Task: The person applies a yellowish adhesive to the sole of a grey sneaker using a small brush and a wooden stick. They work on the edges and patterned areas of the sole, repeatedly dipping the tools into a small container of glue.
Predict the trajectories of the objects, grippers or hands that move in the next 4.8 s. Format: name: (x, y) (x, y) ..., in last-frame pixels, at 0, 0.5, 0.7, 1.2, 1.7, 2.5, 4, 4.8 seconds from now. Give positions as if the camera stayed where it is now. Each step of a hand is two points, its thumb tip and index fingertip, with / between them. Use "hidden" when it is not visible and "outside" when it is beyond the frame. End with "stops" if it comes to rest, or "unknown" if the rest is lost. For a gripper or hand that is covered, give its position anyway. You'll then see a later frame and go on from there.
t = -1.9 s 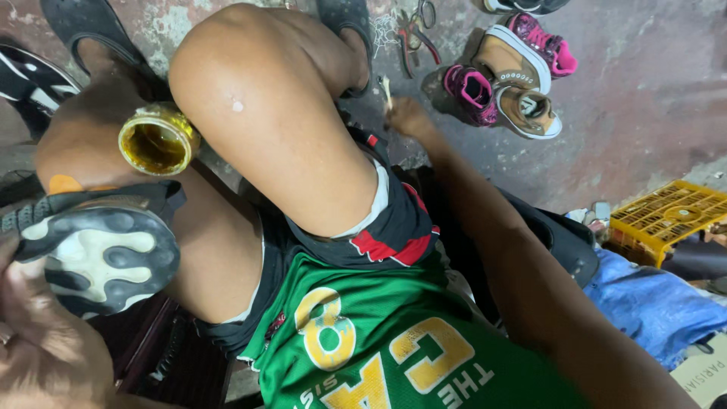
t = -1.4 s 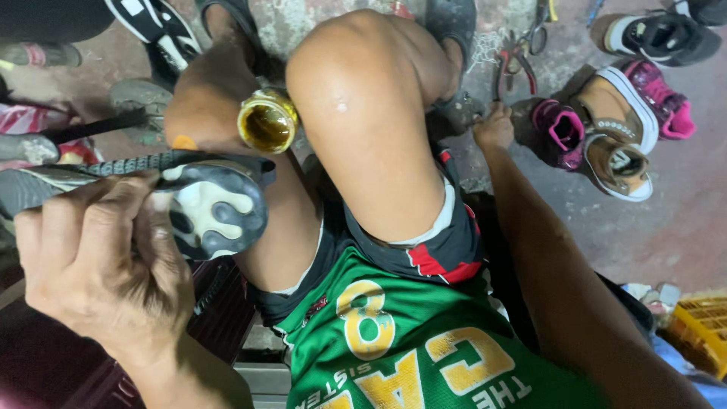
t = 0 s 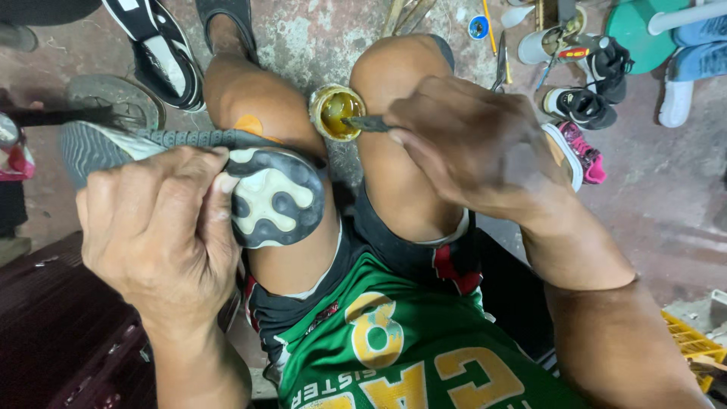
grey sneaker with orange laces: (191, 176) (186, 182) (188, 185) (187, 195) (187, 196) (185, 193) (182, 201) (179, 212)
dark flat glue applicator: (381, 124) (374, 93) (399, 112) (372, 147) (336, 193) (329, 176) (357, 185) (363, 170)
left hand: (232, 176)/(218, 161) (236, 168)/(225, 158) (240, 161)/(224, 162) (243, 151)/(220, 162) (239, 159)/(222, 165) (244, 159)/(228, 164) (238, 188)/(241, 161) (278, 196)/(252, 172)
right hand: (402, 136)/(403, 116) (380, 96)/(383, 84) (413, 100)/(397, 93) outside/(705, 134) (341, 218)/(334, 201) (318, 192)/(306, 176) (344, 196)/(328, 185) (351, 192)/(327, 182)

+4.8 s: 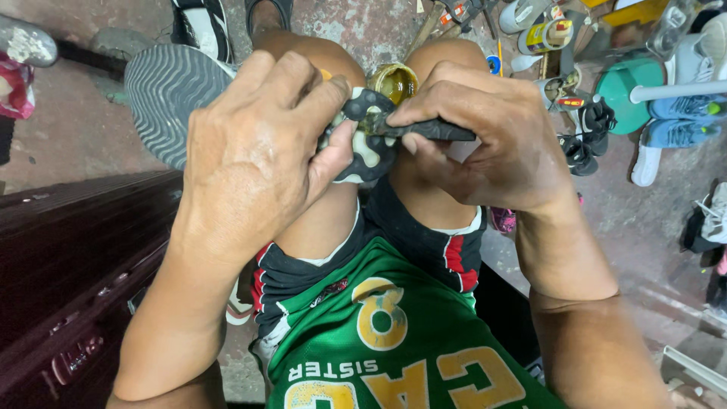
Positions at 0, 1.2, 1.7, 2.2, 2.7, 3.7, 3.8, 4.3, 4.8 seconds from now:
dark flat glue applicator: (420, 127) (407, 88) (460, 72) (529, 104) (404, 127) (387, 142) (389, 146) (381, 150) (376, 126)
left hand: (350, 127)/(340, 94) (333, 119)/(324, 94) (330, 115)/(318, 90) (342, 98)/(322, 84) (338, 101)/(322, 84) (338, 103)/(325, 87) (337, 102)/(326, 88) (336, 99)/(323, 87) (342, 103)/(326, 93)
right hand: (410, 143)/(400, 121) (428, 95)/(419, 79) (486, 55)/(471, 54) (597, 97)/(580, 99) (393, 129)/(406, 112) (400, 169)/(390, 151) (397, 169)/(387, 150) (385, 173)/(375, 149) (388, 167)/(366, 137)

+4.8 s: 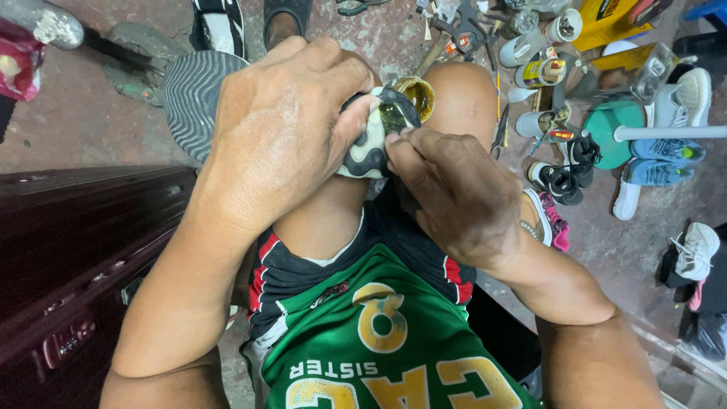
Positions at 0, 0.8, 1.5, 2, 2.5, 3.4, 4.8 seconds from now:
grey sneaker with orange laces: (290, 117) (287, 119) (287, 117) (287, 116) (292, 117) (284, 123) (275, 161)
dark flat glue applicator: (399, 131) (389, 132) (402, 150) (402, 150) (436, 142) (446, 119) (392, 196)
left hand: (371, 105)/(358, 95) (360, 114)/(348, 96) (328, 122)/(352, 83) (326, 124)/(357, 84) (336, 131)/(356, 97) (343, 175)/(352, 130) (302, 242)/(287, 241)
right hand: (405, 171)/(390, 139) (399, 165)/(391, 140) (396, 155)/(392, 135) (402, 158)/(395, 130) (425, 141)/(423, 119) (478, 126)/(449, 112) (411, 205)/(390, 184)

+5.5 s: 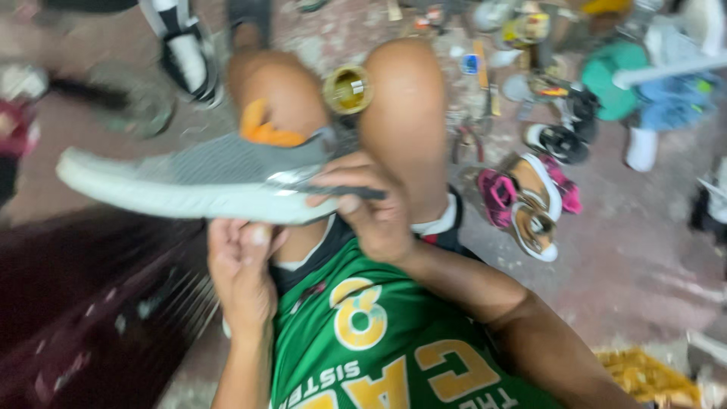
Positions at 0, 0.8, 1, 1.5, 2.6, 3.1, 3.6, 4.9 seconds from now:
grey sneaker with orange laces: (210, 176) (221, 174) (223, 175) (182, 164) hidden hidden hidden (79, 157)
dark flat glue applicator: (335, 191) (345, 189) (342, 190) (328, 206) (466, 157) hidden hidden hidden
left hand: (257, 230)/(244, 205) (261, 216)/(255, 201) (260, 219)/(250, 194) (232, 234)/(183, 193) unknown
right hand: (342, 200)/(321, 181) (361, 200)/(337, 183) (359, 201)/(338, 181) (351, 215)/(325, 192) (476, 138)/(479, 133) (446, 169)/(455, 152) (399, 199)/(397, 182) (486, 124)/(488, 126)

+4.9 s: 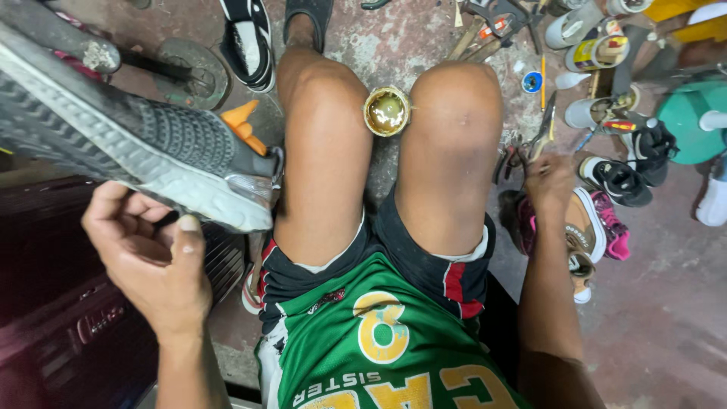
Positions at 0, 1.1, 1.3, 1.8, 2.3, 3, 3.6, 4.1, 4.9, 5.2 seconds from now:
grey sneaker with orange laces: (131, 142) (189, 139) (189, 141) (199, 119) (210, 115) (215, 119) (217, 116) (245, 141) (205, 118) (189, 139)
thin wooden stick: (548, 165) (462, 98) (432, 75) (637, 70) (288, 200) (250, 180) (264, 184) (262, 148) (478, 119) (408, 113)
left hand: (194, 216)/(129, 189) (251, 212)/(190, 184) (251, 212)/(188, 187) (260, 208)/(184, 173) (270, 204)/(186, 166) (273, 205)/(190, 165) (275, 202)/(193, 159) (273, 189)/(194, 146) (258, 204)/(195, 169) (240, 212)/(177, 179)
right hand: (536, 152)/(538, 154) (399, 104)/(411, 101) (430, 78)/(428, 77) (697, 62)/(654, 74) (282, 198)/(278, 189) (247, 193)/(250, 186) (257, 195)/(264, 191) (258, 157)/(275, 162) (460, 113)/(459, 110) (406, 117)/(403, 103)

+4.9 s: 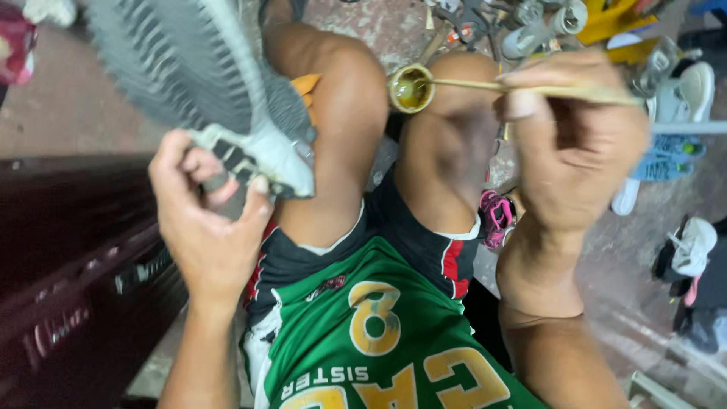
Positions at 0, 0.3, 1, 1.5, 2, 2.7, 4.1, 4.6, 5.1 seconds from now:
grey sneaker with orange laces: (210, 85) (188, 108) (196, 87) (224, 79) (230, 86) (239, 94) (218, 91) (207, 72) (210, 70)
thin wooden stick: (528, 91) (429, 93) (564, 66) (424, 174) (340, 162) (340, 174) (323, 166) (321, 159) (329, 150)
left hand: (263, 185)/(195, 141) (243, 193)/(172, 153) (258, 192)/(190, 151) (275, 178)/(188, 121) (282, 178)/(186, 120) (280, 178)/(185, 116) (267, 181)/(200, 126) (260, 185)/(200, 134) (263, 184)/(196, 129)
right hand: (511, 85)/(510, 82) (425, 97)/(425, 83) (596, 65)/(579, 68) (433, 169)/(433, 161) (332, 159)/(330, 152) (336, 168)/(336, 165) (318, 169)/(319, 159) (320, 159)/(322, 152) (327, 152)/(323, 145)

